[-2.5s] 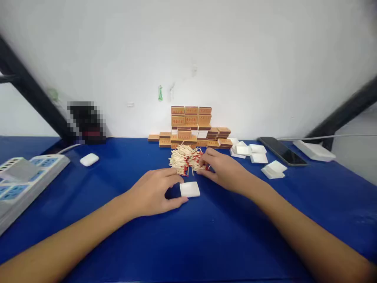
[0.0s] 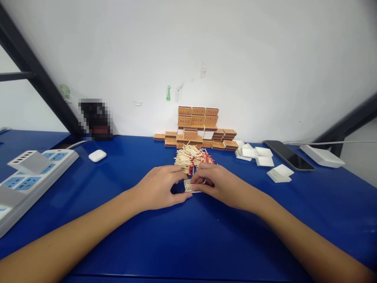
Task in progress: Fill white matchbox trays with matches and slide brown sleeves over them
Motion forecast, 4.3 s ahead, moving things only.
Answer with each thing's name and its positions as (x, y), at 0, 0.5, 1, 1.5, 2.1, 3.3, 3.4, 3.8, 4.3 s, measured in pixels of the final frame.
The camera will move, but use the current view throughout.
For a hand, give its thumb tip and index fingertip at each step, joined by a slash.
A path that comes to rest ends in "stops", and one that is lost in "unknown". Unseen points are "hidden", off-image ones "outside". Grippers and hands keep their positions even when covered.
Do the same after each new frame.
small bunch of red-tipped matches: (192, 186) (193, 185) (192, 186) (192, 186) (193, 186) (191, 186) (191, 187) (193, 190) (192, 193)
right hand: (192, 186)/(194, 188) (203, 185)/(207, 180) (195, 180)/(189, 182) (197, 183)/(196, 186) (201, 184)/(204, 187) (196, 180)/(198, 182) (197, 181)/(199, 183) (199, 185)/(200, 188) (201, 188)/(198, 190)

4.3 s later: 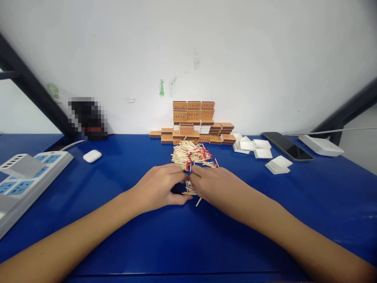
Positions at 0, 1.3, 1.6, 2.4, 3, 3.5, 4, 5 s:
right hand: (199, 184)/(196, 186) (197, 187)/(201, 191) (199, 188)/(203, 192) (200, 188)/(204, 193) (201, 189)/(204, 191) (198, 185)/(203, 190) (195, 188)/(200, 192) (198, 183)/(202, 190)

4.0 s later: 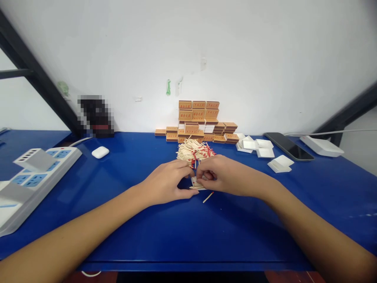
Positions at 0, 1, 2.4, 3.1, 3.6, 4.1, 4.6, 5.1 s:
right hand: (201, 182)/(206, 187) (203, 178)/(208, 185) (205, 180)/(210, 187) (204, 177)/(211, 185) (209, 182)/(211, 189) (206, 179)/(207, 185) stops

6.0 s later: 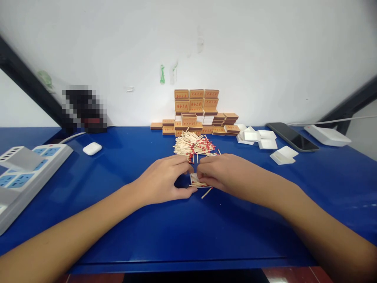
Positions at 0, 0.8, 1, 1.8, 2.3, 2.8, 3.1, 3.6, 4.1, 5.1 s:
right hand: (205, 176)/(209, 185) (206, 178)/(209, 183) (206, 178)/(209, 182) (212, 174)/(210, 175) (212, 169)/(202, 174) (196, 166)/(196, 171) (196, 170)/(197, 176) (200, 176)/(204, 180) (202, 176)/(205, 181) (201, 173)/(203, 177)

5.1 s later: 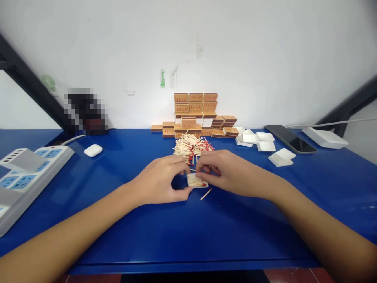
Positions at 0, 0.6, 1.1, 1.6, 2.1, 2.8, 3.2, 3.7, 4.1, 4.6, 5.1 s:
white matchbox tray: (197, 181) (196, 181) (193, 172) (192, 171) (192, 172) (195, 172) stops
small bunch of red-tipped matches: (197, 182) (197, 182) (193, 172) (193, 172) (192, 172) (196, 173) stops
single red-tipped match: (206, 194) (206, 194) (206, 194) (206, 194) (205, 197) (227, 173) stops
left hand: (190, 188)/(189, 179) (188, 188)/(188, 179) (187, 178)/(183, 172) (187, 178)/(186, 171) (186, 178)/(183, 172) (188, 178)/(190, 171) (188, 180)/(188, 172) stops
right hand: (200, 175)/(203, 179) (199, 169)/(202, 173) (209, 163)/(206, 169) (203, 172)/(199, 174) (206, 191)/(206, 188) (210, 154)/(212, 159) (213, 166)/(221, 166) (215, 158)/(220, 162) (218, 159)/(219, 163) (216, 161)/(219, 164) (214, 160)/(218, 163)

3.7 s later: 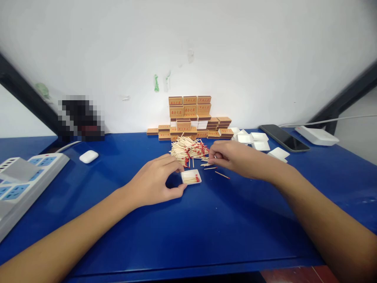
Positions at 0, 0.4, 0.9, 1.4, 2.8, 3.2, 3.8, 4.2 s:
small bunch of red-tipped matches: (208, 164) (208, 164) (207, 164) (208, 164) (189, 178) (190, 177) stops
left hand: (184, 183)/(184, 175) (183, 183)/(184, 175) (183, 183)/(183, 176) (182, 182)/(183, 176) (184, 185)/(183, 176) (185, 184)/(184, 176) (183, 175)/(187, 173) (183, 172)/(188, 169)
right hand: (210, 159)/(216, 163) (213, 161)/(214, 165) (211, 162)/(215, 165) (209, 161)/(213, 164) (191, 178)/(194, 178) (195, 174)/(199, 177) (193, 173)/(197, 176) (192, 188)/(196, 176)

